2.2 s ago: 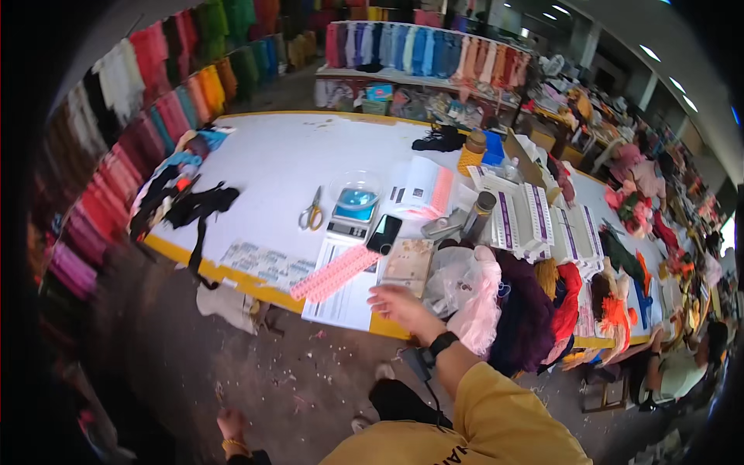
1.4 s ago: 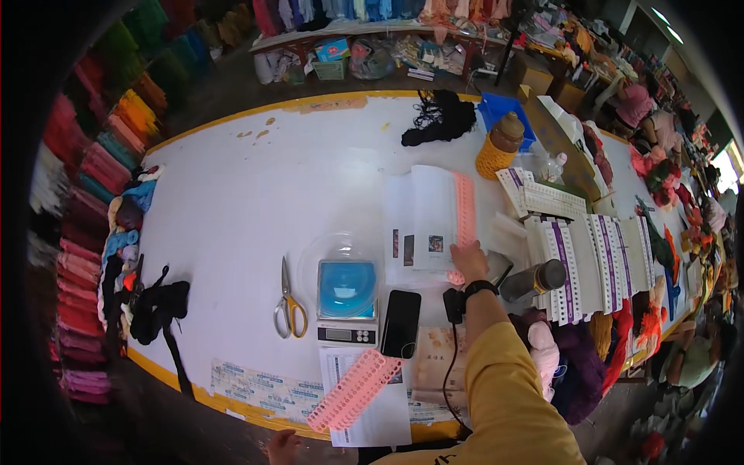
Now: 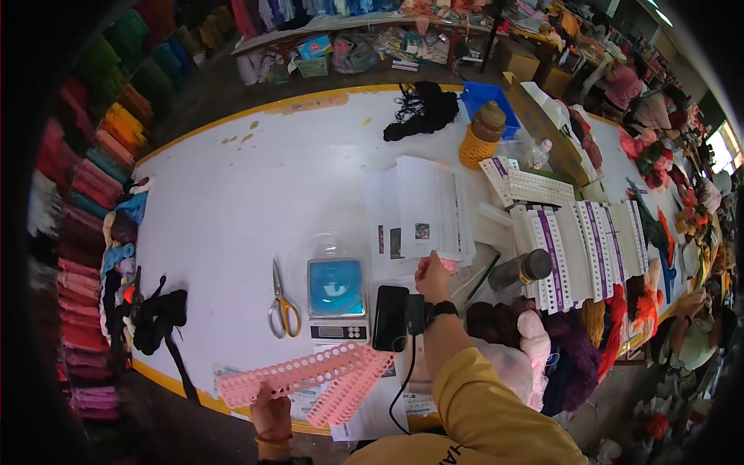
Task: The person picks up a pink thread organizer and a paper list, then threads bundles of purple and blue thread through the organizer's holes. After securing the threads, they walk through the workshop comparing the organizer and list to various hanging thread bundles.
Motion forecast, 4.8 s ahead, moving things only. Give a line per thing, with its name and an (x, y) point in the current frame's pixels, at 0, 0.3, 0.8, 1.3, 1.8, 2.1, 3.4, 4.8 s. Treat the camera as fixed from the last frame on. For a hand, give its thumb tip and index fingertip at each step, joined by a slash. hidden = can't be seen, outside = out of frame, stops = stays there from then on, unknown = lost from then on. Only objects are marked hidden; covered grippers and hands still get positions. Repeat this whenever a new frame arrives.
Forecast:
pair of pink thread organizers: (291, 374) (293, 377) (298, 379) (298, 382) (272, 392) (229, 410) (220, 419) (237, 406)
printed paper list: (432, 209) (437, 210) (430, 215) (425, 216) (383, 252) (414, 352) (285, 375) (322, 362)
left hand: (261, 384)/(265, 379) (262, 388)/(264, 385) (265, 388)/(270, 387) (264, 390)/(269, 389) (252, 389)/(257, 385) (226, 395)/(232, 391) (237, 425)/(241, 418) (258, 415)/(264, 416)
right hand: (431, 253)/(427, 258) (436, 252)/(433, 257) (468, 263)/(473, 272) (455, 261)/(458, 265) (400, 273)/(404, 266) (424, 337)/(412, 331) (268, 382)/(280, 381) (353, 359)/(362, 350)

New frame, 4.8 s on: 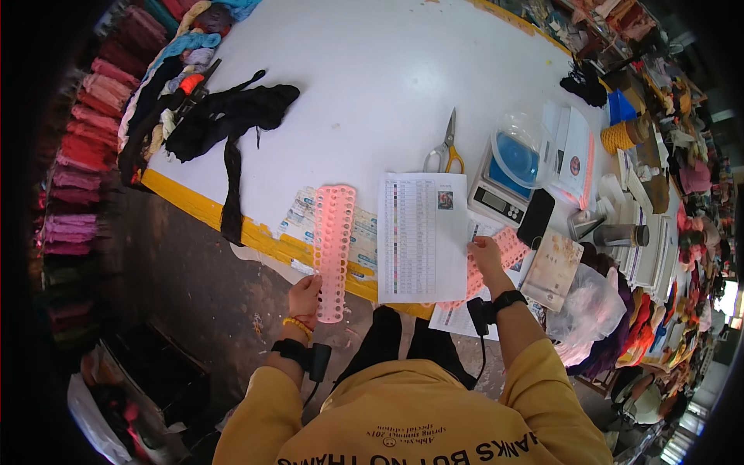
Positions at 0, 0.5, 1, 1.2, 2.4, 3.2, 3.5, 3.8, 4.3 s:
pair of pink thread organizers: (334, 251) (344, 248) (347, 251) (346, 255) (609, 433) (621, 453) stops
printed paper list: (423, 237) (420, 238) (417, 242) (428, 246) (585, 449) outside outside outside (607, 461)
left hand: (320, 276)/(325, 280) (332, 275)/(334, 277) (343, 278)/(342, 272) (341, 280)/(339, 270) (569, 417)/(576, 409) (600, 438)/(602, 436) (607, 438)/(609, 437) (611, 435)/(612, 434) (606, 442)/(608, 438)
right hand: (468, 244)/(474, 240) (457, 247)/(463, 251) (454, 255)/(457, 251) (463, 261)/(465, 256) (561, 456)/(564, 452) outside outside outside outside

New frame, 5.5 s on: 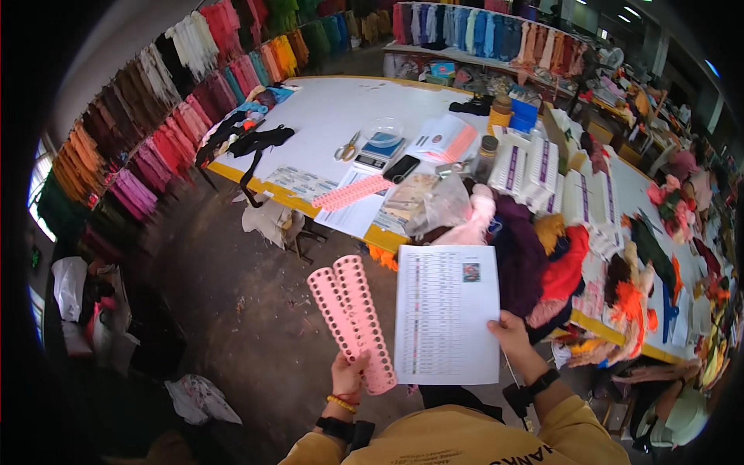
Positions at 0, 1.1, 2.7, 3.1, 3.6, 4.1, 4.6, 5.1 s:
pair of pink thread organizers: (353, 322) (293, 191) (297, 180) stops
printed paper list: (448, 314) (332, 185) stops
purple thread bundle: (522, 253) (522, 253) (362, 206) (261, 196) (237, 210) (234, 188) (218, 191) (191, 184)
left hand: (367, 354)/(363, 346) (293, 207)/(296, 209) (309, 208)/(318, 201) (253, 204)/(261, 187) (228, 213)/(227, 198) (225, 200)/(230, 190) (213, 184)/(223, 171) (209, 150)/(222, 162)
right hand: (487, 323)/(483, 317) (354, 210)/(361, 213) (352, 207)/(373, 203) (259, 196)/(271, 179) (245, 203)/(244, 196) (240, 177)/(236, 178) (215, 186)/(221, 184) (195, 177)/(198, 173)

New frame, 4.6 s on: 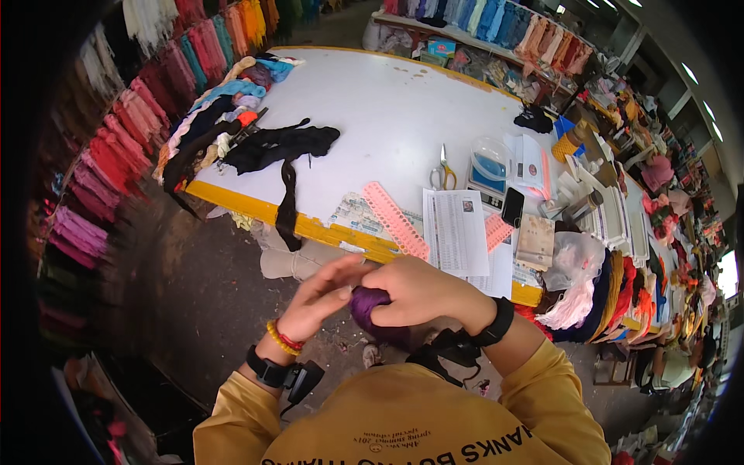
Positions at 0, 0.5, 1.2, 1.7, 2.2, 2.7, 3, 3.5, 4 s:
purple thread bundle: (374, 310) (324, 336) (298, 182) (339, 308) (341, 304) (337, 298) (337, 301) (342, 298) (341, 296)
left hand: (341, 292)/(349, 255) (340, 225)/(411, 264) (304, 124)/(325, 113) (338, 282)/(365, 262) (361, 295)/(365, 270) (361, 290)/(361, 267) (365, 295)/(361, 268) stops
right hand: (379, 309)/(382, 298) (351, 320)/(350, 305) (298, 204)/(309, 184) (362, 294)/(363, 286) (376, 305)/(375, 300) (378, 307)/(382, 306) (384, 308)/(379, 306) (385, 307)/(380, 306) (380, 310)/(377, 306)

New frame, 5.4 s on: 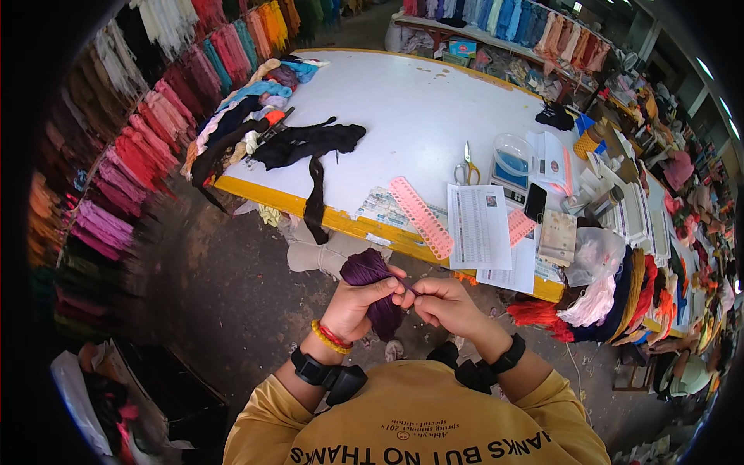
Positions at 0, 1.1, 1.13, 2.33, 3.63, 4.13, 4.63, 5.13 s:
purple thread bundle: (373, 282) (385, 288) (385, 288) (389, 288) (380, 279) (386, 290) (394, 285) (387, 281)
left hand: (394, 281)/(400, 274) (406, 286)/(411, 277) (406, 288)/(411, 277) (402, 283)/(413, 274) (405, 281)/(405, 272) (386, 270)/(408, 272) (397, 265)/(415, 261) (401, 276)/(403, 262)
right hand: (417, 303)/(406, 306) (414, 303)/(416, 306) (415, 303)/(416, 305) (436, 308)/(426, 313) (414, 294)/(411, 296) (481, 246)/(449, 248) (416, 281)/(415, 285) (417, 281)/(417, 285)

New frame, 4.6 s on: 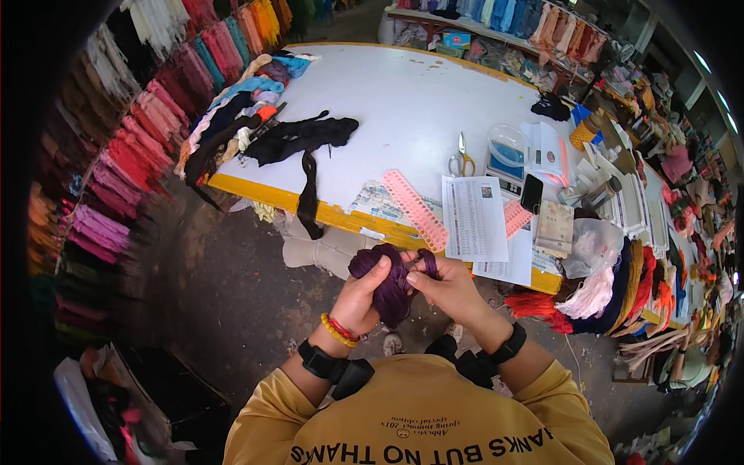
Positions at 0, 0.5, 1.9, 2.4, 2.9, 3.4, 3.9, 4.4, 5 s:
purple thread bundle: (387, 280) (380, 277) (376, 274) (371, 272) (362, 275) (380, 260) (384, 228) (398, 214) (366, 169)
left hand: (389, 261)/(408, 255) (394, 271)/(396, 257) (396, 275)/(397, 260) (389, 271)/(391, 256) (363, 272)/(379, 264) (397, 257)/(407, 247) (412, 218)/(398, 196) (400, 198)/(413, 197) (381, 160)/(387, 158)
right hand: (409, 276)/(408, 280) (410, 276)/(410, 280) (399, 282)/(401, 284) (399, 279)/(397, 280) (443, 236)/(440, 240) (406, 259)/(411, 257) (426, 229)/(426, 227) (432, 199)/(428, 210) (387, 175)/(390, 181)

